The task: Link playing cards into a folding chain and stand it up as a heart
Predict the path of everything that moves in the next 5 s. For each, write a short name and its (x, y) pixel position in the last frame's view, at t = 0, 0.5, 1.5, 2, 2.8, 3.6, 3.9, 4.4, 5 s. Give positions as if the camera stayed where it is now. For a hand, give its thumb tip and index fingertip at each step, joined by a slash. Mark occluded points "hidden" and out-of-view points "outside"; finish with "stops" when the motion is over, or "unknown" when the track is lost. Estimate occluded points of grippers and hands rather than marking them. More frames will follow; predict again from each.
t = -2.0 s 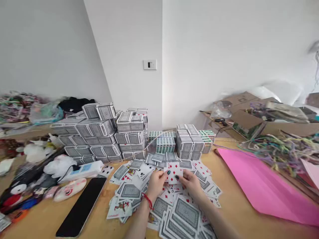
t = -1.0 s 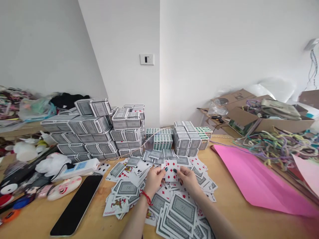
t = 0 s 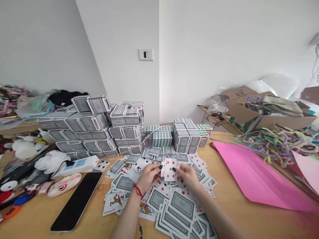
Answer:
left hand: (163, 169)/(166, 169) (165, 169)/(165, 175) (168, 168)/(168, 171) (165, 165)/(163, 173) (163, 165)/(163, 173) (161, 165)/(163, 170) (162, 166)/(164, 172) (164, 167)/(165, 174) (166, 168)/(166, 176)

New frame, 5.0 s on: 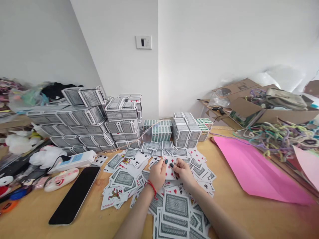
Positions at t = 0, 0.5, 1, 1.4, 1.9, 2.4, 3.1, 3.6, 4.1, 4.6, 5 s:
red diamond playing cards, paired together: (170, 168) (170, 167) (169, 166) (169, 165) (169, 165) (169, 167) (170, 168) (169, 170) (169, 174) stops
left hand: (165, 162)/(164, 171) (166, 164)/(168, 168) (164, 161)/(166, 165) (162, 161)/(164, 154) (162, 162)/(163, 155) (162, 161)/(165, 159) (164, 162)/(166, 162) (163, 164)/(164, 163) (162, 165)/(166, 168) (166, 164)/(167, 162) (167, 163)/(166, 170)
right hand: (171, 164)/(177, 168) (174, 160)/(174, 167) (173, 162)/(169, 162) (173, 162)/(170, 161) (173, 161)/(170, 163) (173, 162)/(173, 166) (174, 163)/(176, 167) (173, 164)/(170, 162) (173, 160)/(170, 166) (170, 163)/(170, 166) (170, 166)/(172, 169)

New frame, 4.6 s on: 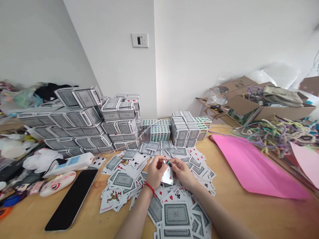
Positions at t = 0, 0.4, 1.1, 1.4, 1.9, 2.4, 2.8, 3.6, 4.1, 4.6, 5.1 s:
red diamond playing cards, paired together: (167, 173) (167, 173) (169, 161) (169, 163) (167, 167) (169, 165) (169, 165) (170, 167) (167, 170) (166, 165) (168, 166)
left hand: (166, 164)/(166, 162) (166, 163)/(165, 170) (164, 161)/(160, 167) (165, 163)/(164, 168) (161, 160)/(164, 161) (158, 157)/(163, 155) (164, 163)/(164, 163) (163, 164)/(165, 164) (161, 163)/(166, 166) (167, 163)/(166, 163) (165, 160)/(167, 164)
right hand: (169, 163)/(169, 166) (170, 166)/(171, 169) (176, 159)/(177, 162) (176, 158)/(172, 156) (169, 165)/(168, 167) (173, 161)/(173, 165) (173, 162)/(172, 161) (174, 163)/(173, 163) (170, 162)/(171, 166) stops

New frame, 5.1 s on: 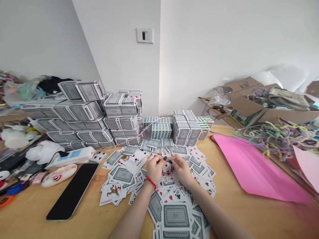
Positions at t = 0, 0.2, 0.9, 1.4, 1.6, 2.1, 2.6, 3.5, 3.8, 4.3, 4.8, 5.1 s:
red diamond playing cards, paired together: (167, 163) (166, 161) (170, 164) (172, 163) (172, 163) (171, 157) (170, 159) (167, 159) (167, 159) (168, 160) (170, 162) (171, 162)
left hand: (165, 158)/(166, 162) (161, 157)/(164, 156) (164, 160)/(169, 157) (165, 160)/(168, 156) (165, 161)/(167, 159) (159, 158)/(160, 156) (170, 169)/(170, 171) (167, 168)/(169, 152) (167, 167)/(170, 152) (168, 167)/(171, 153) (172, 170)/(173, 155) (173, 170)/(173, 154)
right hand: (170, 160)/(170, 162) (168, 162)/(171, 163) (174, 157)/(170, 161) (174, 155)/(167, 161) (174, 156)/(167, 160) (178, 156)/(171, 156) (175, 157)/(176, 159) (172, 161)/(171, 152) (171, 162)/(170, 152) (171, 164)/(172, 154) (174, 160)/(173, 157) (173, 160)/(172, 156)

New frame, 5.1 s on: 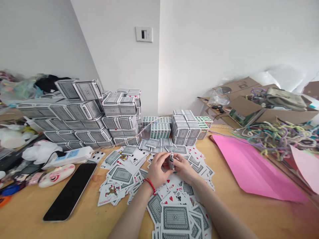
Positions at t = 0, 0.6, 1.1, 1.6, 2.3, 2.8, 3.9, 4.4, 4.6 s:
left hand: (171, 170)/(171, 153) (170, 172)/(175, 158) (177, 173)/(174, 156) (175, 173)/(173, 155) (168, 167)/(167, 162) (169, 168)/(165, 160) (169, 169)/(169, 168) stops
right hand: (172, 160)/(171, 156) (171, 162)/(170, 160) (171, 160)/(170, 158) (171, 164)/(170, 156) (165, 171)/(169, 152) (173, 162)/(174, 148) (174, 157)/(170, 151) (174, 156)/(170, 157) (174, 156)/(171, 158)

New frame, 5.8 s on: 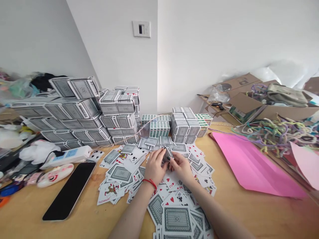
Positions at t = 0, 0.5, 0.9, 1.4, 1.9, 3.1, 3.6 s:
red diamond playing cards, paired together: (167, 156) (167, 157) (170, 160) (170, 163) (170, 168) (159, 149) (159, 149)
six of hearts playing card: hidden hidden hidden hidden hidden (168, 179) (179, 165)
left hand: (165, 162)/(167, 149) (165, 162)/(168, 151) (168, 167)/(173, 153) (169, 159)/(167, 163) (167, 162)/(166, 176) (141, 168)/(144, 162) (158, 156)/(157, 149)
right hand: (170, 157)/(168, 153) (170, 159)/(171, 159) (171, 159)/(173, 161) (174, 156)/(173, 164) (174, 156)/(176, 169) (173, 185)/(170, 172) (180, 158)/(183, 161)

